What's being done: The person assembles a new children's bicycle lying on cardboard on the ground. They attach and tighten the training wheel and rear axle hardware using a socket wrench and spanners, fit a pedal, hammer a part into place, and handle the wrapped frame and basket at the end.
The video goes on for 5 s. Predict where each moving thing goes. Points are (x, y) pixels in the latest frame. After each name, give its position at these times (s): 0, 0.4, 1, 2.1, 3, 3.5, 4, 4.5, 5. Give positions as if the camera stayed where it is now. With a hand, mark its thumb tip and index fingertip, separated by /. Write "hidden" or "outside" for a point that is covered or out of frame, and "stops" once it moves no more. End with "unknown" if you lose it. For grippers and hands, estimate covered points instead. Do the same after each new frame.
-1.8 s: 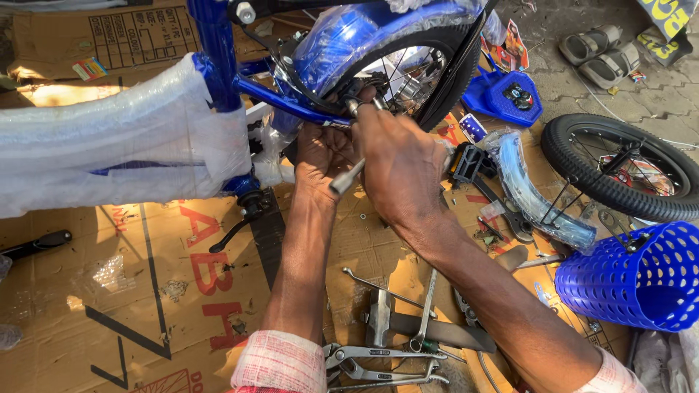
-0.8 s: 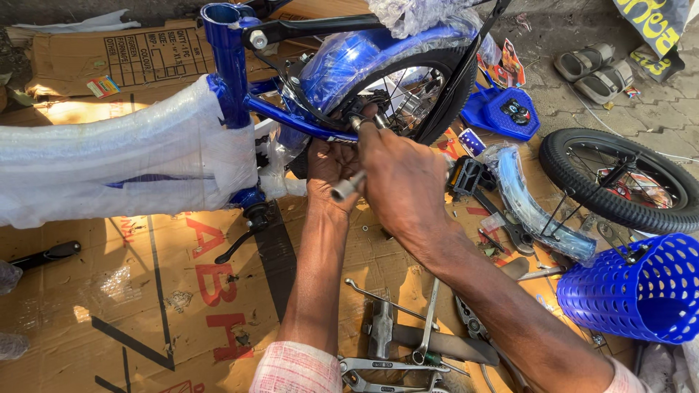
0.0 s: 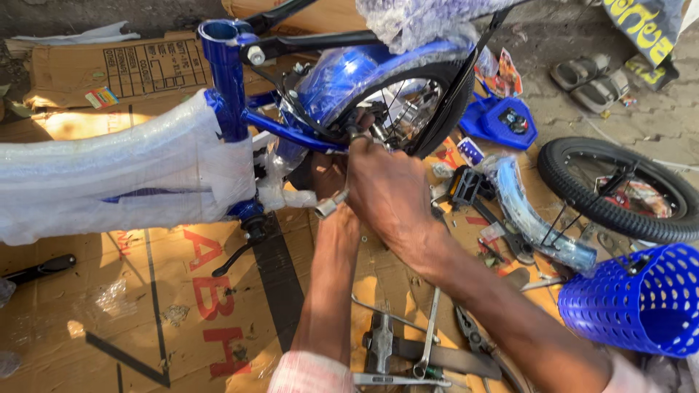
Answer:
Y-shaped socket wrench: (358, 178) (362, 182) (367, 161) (378, 164) (385, 197) (459, 205) (432, 266) (352, 300) (352, 300)
left hand: (333, 135)/(346, 117) (329, 130)/(343, 115) (341, 133)/(345, 118) (327, 138)/(344, 125) (323, 149)/(344, 142) (362, 119)/(367, 151) (364, 128)/(355, 142) (246, 178)/(229, 183) (234, 109)/(206, 101)
right hand: (357, 160)/(368, 159) (355, 158)/(367, 156) (354, 143)/(372, 179) (355, 143)/(346, 163) (370, 170)/(356, 179) (437, 168)/(419, 169) (395, 254)/(390, 249) (433, 236)/(429, 226) (431, 206)/(430, 191)

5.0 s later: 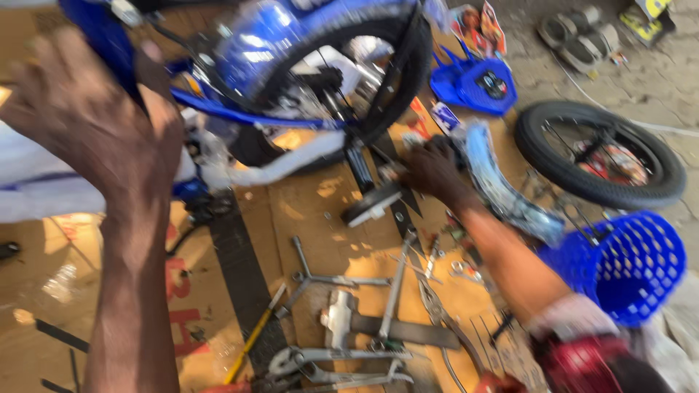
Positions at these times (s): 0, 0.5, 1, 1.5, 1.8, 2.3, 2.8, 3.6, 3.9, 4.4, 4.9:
blue children's bicycle with wrapped frame: (147, 142) (151, 144) (153, 137) (168, 132) (230, 109) (238, 138) stops
black pedal with orange reflector: (439, 155) (476, 203) (474, 207) (472, 214) stops
steel punch rod: hidden (432, 227) (432, 227) (432, 227) (432, 227) (432, 227) (432, 227) (432, 227) (432, 227) (450, 211) (379, 230)
left hand: (140, 80)/(103, 72) (164, 57)/(105, 43) outside outside (65, 136)/outside (229, 182)/(227, 179) (266, 153)/(246, 138) (275, 159)/(249, 159) (269, 154)/(231, 158) (277, 209)/(246, 203) (371, 243)/(366, 208)
right hand: (399, 178)/(399, 163) (460, 232)/(444, 222) (433, 165)/(430, 139) (444, 172)/(444, 144) (446, 171)/(445, 148) (448, 177)/(452, 156) (424, 233)/(420, 220) (371, 351)/(372, 315) (434, 268)/(425, 257) (444, 209)/(441, 204) (387, 198)/(379, 199)

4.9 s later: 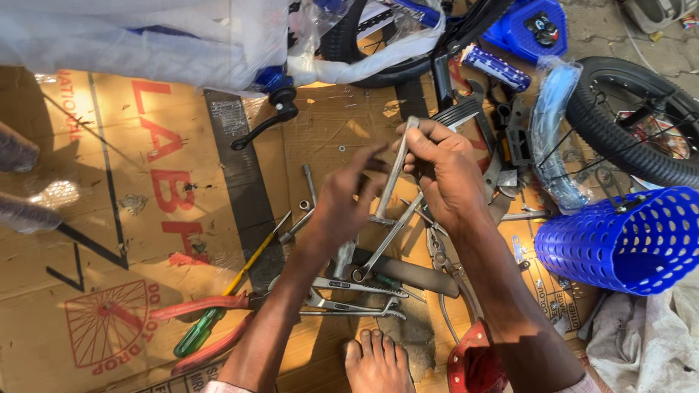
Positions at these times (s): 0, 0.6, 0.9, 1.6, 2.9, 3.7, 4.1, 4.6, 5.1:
small sledge hammer: (388, 266) (373, 266) (384, 267) (418, 268) (487, 135) (461, 120) (439, 148) (398, 155) (375, 184)
steel punch rod: (396, 167) (339, 117) (325, 112) (332, 93) (337, 91) (338, 101) (340, 106) (337, 101) (248, 114)
long offset ring spanner: (393, 231) (412, 207) (425, 211) stops
left hand: (387, 177)/(387, 138) (346, 131)/(349, 97) (343, 128)/(343, 101) (352, 98)/(347, 86) (347, 102)/(349, 86) (350, 114)/(354, 101) (352, 123)/(355, 113) (351, 119)/(354, 107) (231, 111)/(237, 112)
right hand: (412, 131)/(403, 131) (354, 274)/(364, 238) (387, 288)/(398, 262) (433, 245)/(426, 253) (455, 134)/(471, 133) (432, 125)/(443, 128) (421, 142)/(432, 149) (376, 163)/(388, 159) (363, 186)/(375, 188)

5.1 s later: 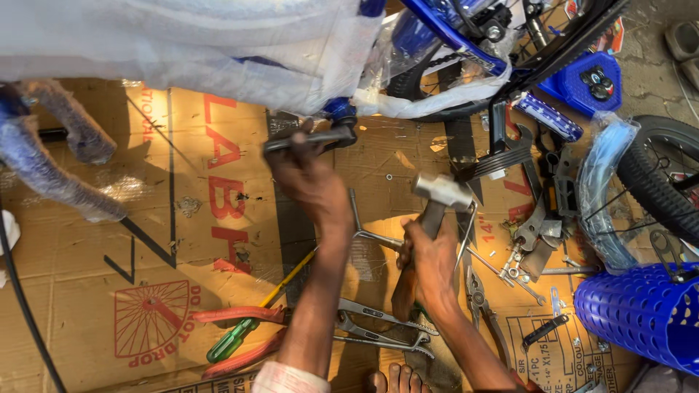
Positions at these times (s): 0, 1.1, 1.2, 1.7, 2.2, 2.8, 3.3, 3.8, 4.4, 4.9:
small sledge hammer: (429, 224) (420, 142) (403, 123) (103, 158) (133, 162) (127, 146) (76, 160) (312, 152) (473, 237) (477, 242)
steel punch rod: (308, 139) (292, 135) (292, 136) (293, 131) (292, 132) (304, 129) hidden hidden (278, 214) (290, 215)
left hand: (296, 135)/(298, 135) (271, 127)/(277, 129) (273, 126)/(275, 125) (289, 124)/(280, 118) (296, 127)/(282, 123) (305, 127)/(298, 129) (306, 130)/(298, 130) (304, 131)/(302, 129) (288, 201)/(274, 195) (319, 146)/(326, 149)
right hand: (405, 219)/(417, 223) (422, 190)/(436, 137) (417, 167)/(412, 99) (292, 313)/(272, 288) (285, 369)/(265, 339) (283, 375)/(263, 338) (263, 360)/(243, 320) (351, 177)/(351, 129) (463, 232)/(476, 226) (381, 259)/(387, 250)

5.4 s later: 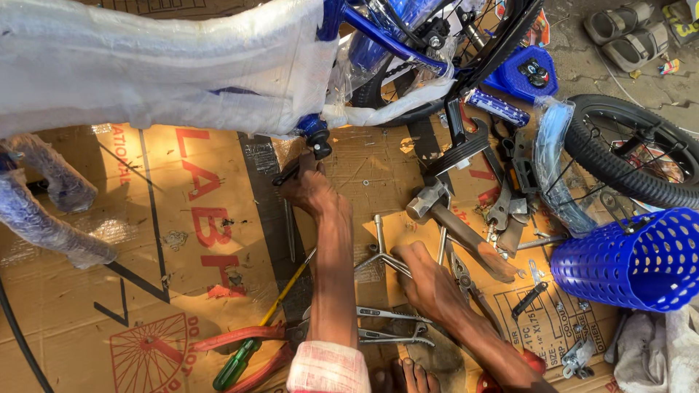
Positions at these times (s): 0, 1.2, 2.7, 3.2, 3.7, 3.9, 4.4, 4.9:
black pedal with orange reflector: (523, 171) (523, 171) (523, 171) (523, 171) (523, 171) (523, 171) (519, 166) (539, 151)
short ring spanner: (399, 264) (377, 166) (360, 158) (360, 162) (404, 233) stops
left hand: (308, 145)/(301, 148) (295, 136)/(300, 157) (325, 127)/(327, 140) (323, 124)/(320, 124) (319, 150)/(324, 139) (330, 150)/(320, 153) (329, 161)/(302, 174) (321, 157)/(305, 167)
right hand: (400, 277)/(397, 257) (382, 166)/(381, 182) (361, 150)/(371, 171) (354, 153)/(355, 183) (419, 190)/(418, 185) (508, 170)/(517, 166) (504, 161)/(526, 136) (552, 166)/(547, 155)

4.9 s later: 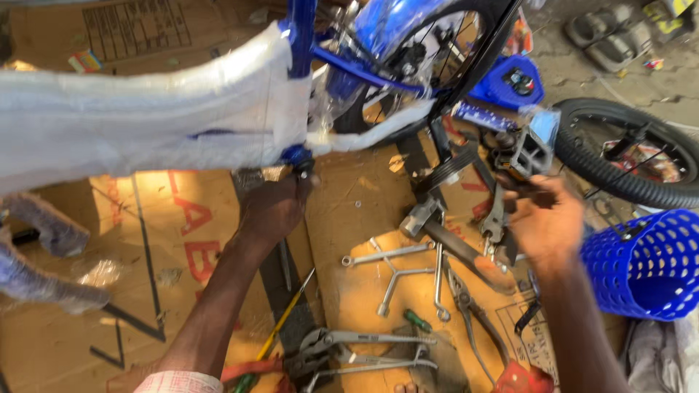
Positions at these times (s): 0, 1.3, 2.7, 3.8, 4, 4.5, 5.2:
black pedal with orange reflector: (528, 162) (315, 250) (281, 229) (289, 222) (290, 223) (289, 227) (278, 226)
flat pedal wrench: (496, 213) (496, 213) (496, 213) (496, 213) (496, 213) (501, 183) (506, 200)
left hand: (311, 183)/(297, 193) (312, 222)/(311, 216) (276, 186)/(284, 178) (273, 186)/(278, 180) (267, 184)/(274, 178) (279, 182)/(282, 179) (282, 189)/(297, 183)
right hand: (541, 176)/(536, 165) (331, 260)/(329, 228) (294, 227)/(297, 202) (334, 259)/(339, 242) (364, 272)/(364, 262) (480, 199)/(505, 190) (498, 211)/(492, 206)

